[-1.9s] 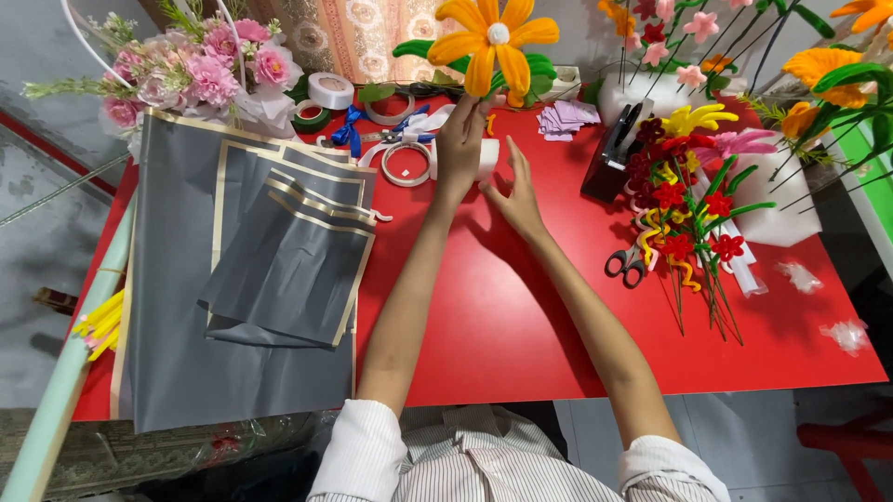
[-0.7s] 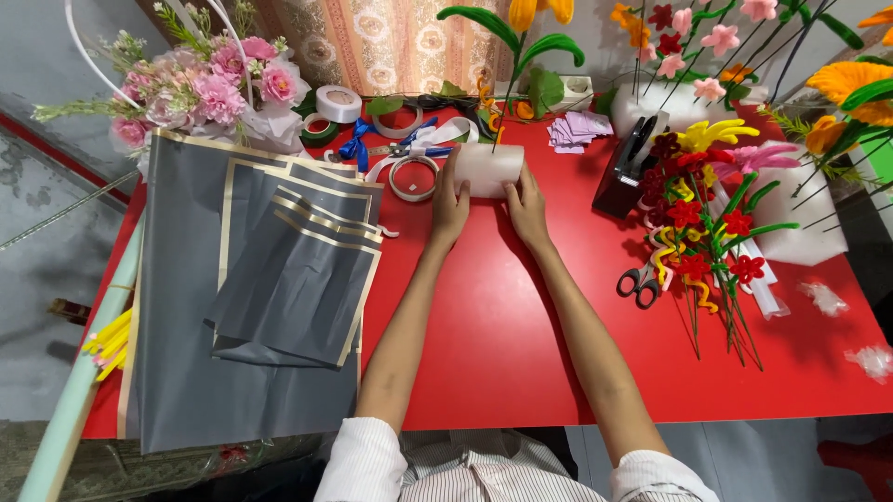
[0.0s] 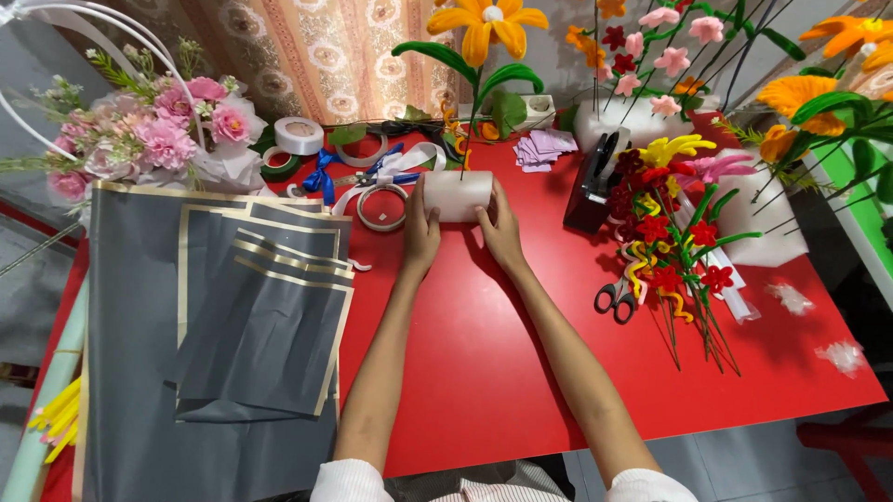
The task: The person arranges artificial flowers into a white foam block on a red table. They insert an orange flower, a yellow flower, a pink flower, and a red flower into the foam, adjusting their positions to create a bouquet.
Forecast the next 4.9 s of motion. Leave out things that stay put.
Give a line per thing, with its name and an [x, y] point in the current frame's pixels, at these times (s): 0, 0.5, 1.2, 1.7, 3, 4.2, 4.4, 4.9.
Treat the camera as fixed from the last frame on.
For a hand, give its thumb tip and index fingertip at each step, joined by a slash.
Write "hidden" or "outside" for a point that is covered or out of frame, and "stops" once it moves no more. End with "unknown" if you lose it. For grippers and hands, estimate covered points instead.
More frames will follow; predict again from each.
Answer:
yellow pipe-cleaner flower with green leaves: [673, 151] [673, 151] [673, 151] [673, 151] [678, 137] [682, 106] [697, 91] [681, 89]
left hand: [435, 208]/[421, 173] [441, 203]/[426, 169] [455, 205]/[439, 169] [457, 202]/[441, 170] [453, 202]/[438, 168] [449, 202]/[435, 171] [449, 202]/[435, 167] [445, 205]/[436, 175]
right hand: [478, 204]/[492, 169] [518, 201]/[515, 176] [694, 243]/[684, 235] [710, 294]/[707, 297] [698, 274]/[698, 264] [688, 248]/[689, 246] [648, 224]/[650, 220] [584, 162]/[576, 159]

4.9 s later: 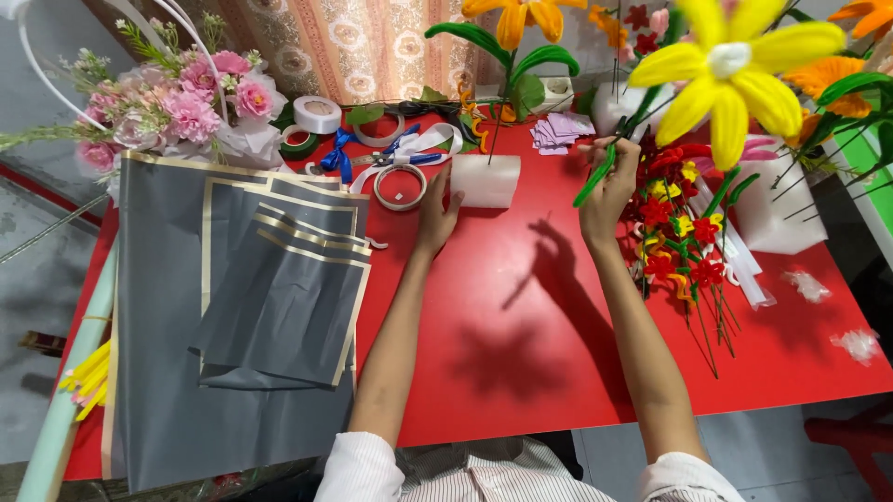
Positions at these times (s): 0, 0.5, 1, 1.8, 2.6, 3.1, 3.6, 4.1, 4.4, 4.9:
yellow pipe-cleaner flower with green leaves: [714, 70] [784, 14] [717, 12] [700, 15] [630, 41] [604, 46] [608, 44] [619, 41] [617, 31] [620, 31]
right hand: [607, 146]/[600, 143] [572, 113]/[575, 108] [548, 117]/[549, 115] [549, 113]/[550, 117] [545, 109]/[541, 113] [532, 125]/[527, 129] [525, 130]/[522, 137] [523, 138]/[520, 144] [522, 143]/[530, 125] [528, 136]/[517, 133]

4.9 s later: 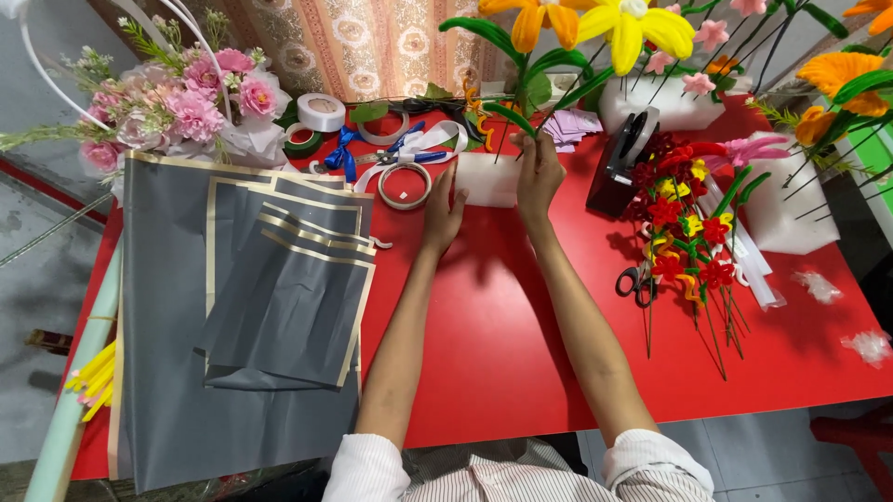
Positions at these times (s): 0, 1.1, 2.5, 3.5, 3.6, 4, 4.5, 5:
yellow pipe-cleaner flower with green leaves: [627, 28] [621, 18] [631, 16] [650, 30] [647, 29] [641, 12] [641, 16] [632, 46]
right hand: [531, 136]/[520, 133] [527, 139]/[520, 137] [591, 39]/[589, 52] [602, 59]/[585, 79] [598, 62]/[581, 81] [586, 49]/[589, 59] [594, 64]/[600, 48] [567, 194]/[564, 184]

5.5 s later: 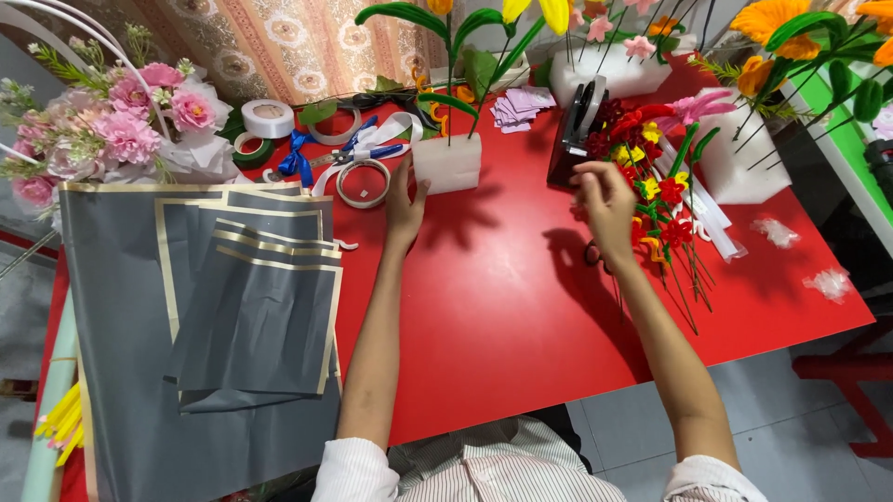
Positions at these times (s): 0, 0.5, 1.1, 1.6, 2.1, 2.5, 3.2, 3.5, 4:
orange pipe-cleaner flower with green leaves: [444, 14] [444, 14] [444, 14] [444, 14] [444, 14] [444, 14] [415, 22] [423, 21] outside
yellow pipe-cleaner flower with green leaves: [537, 13] [537, 13] [537, 13] [537, 13] [537, 13] [537, 13] outside [524, 2] outside
pink pipe-cleaner flower with green leaves: [698, 109] [698, 109] [699, 103] [686, 96] [710, 71] [726, 71] [813, 117] [812, 73] outside
right hand: [588, 175]/[577, 169] [684, 221]/[677, 219] [703, 212]/[701, 211] [698, 213]/[694, 210] [715, 204]/[713, 202] [730, 208]/[726, 207] [728, 204]/[721, 203] [628, 163]/[618, 161] [491, 111]/[485, 114]

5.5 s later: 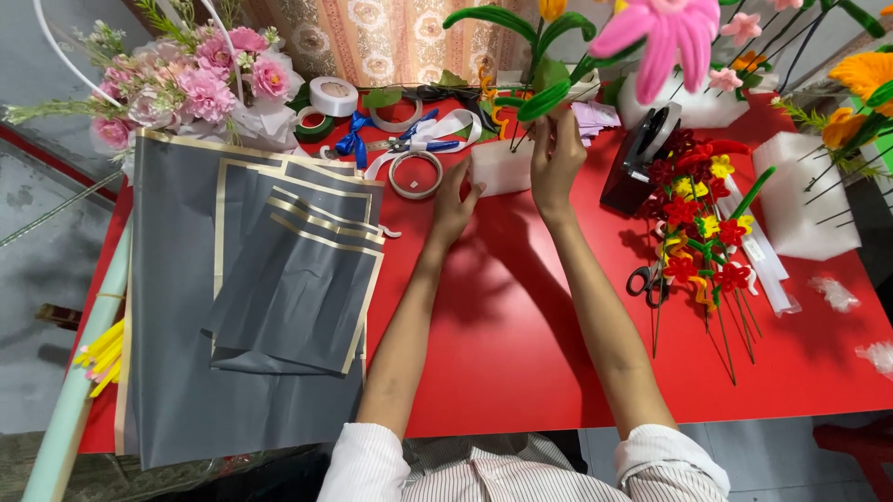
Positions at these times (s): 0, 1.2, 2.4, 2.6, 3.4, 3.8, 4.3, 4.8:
pink pipe-cleaner flower with green leaves: [661, 28] [605, 37] [588, 47] [596, 36] [594, 78] [599, 65] [584, 65] [611, 95]
right hand: [547, 116]/[539, 118] [532, 130]/[526, 127] [530, 123]/[527, 124] [532, 121]/[529, 123] [536, 138]/[527, 135] [527, 135]/[534, 125] [539, 121]/[543, 110] [550, 133]/[548, 126]

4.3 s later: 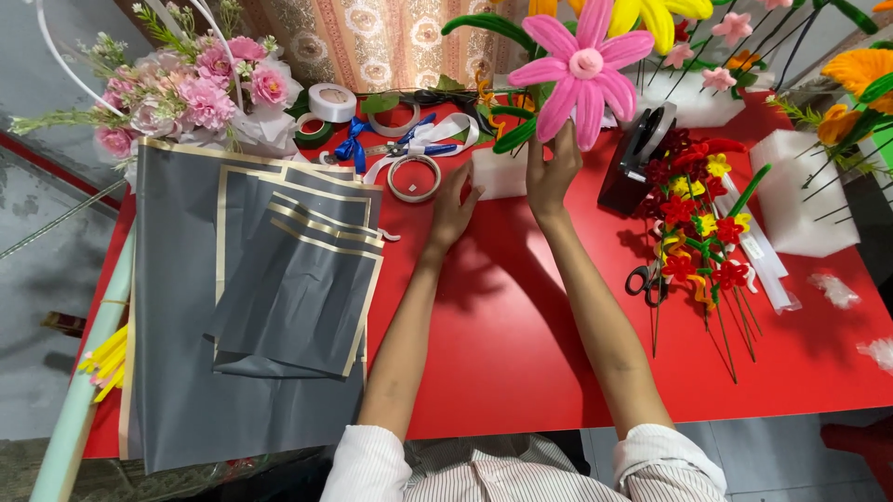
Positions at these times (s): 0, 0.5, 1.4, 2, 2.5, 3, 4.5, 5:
pink pipe-cleaner flower with green leaves: [585, 70] [613, 99] [577, 119] [565, 113] [578, 86] [587, 81] [590, 64] [620, 109]
right hand: [540, 126]/[545, 114] [551, 137]/[549, 130] [545, 157]/[545, 149] [532, 153]/[537, 134] [534, 135]/[529, 131] [538, 131]/[535, 126] [546, 127]/[541, 121] [548, 138]/[544, 139]

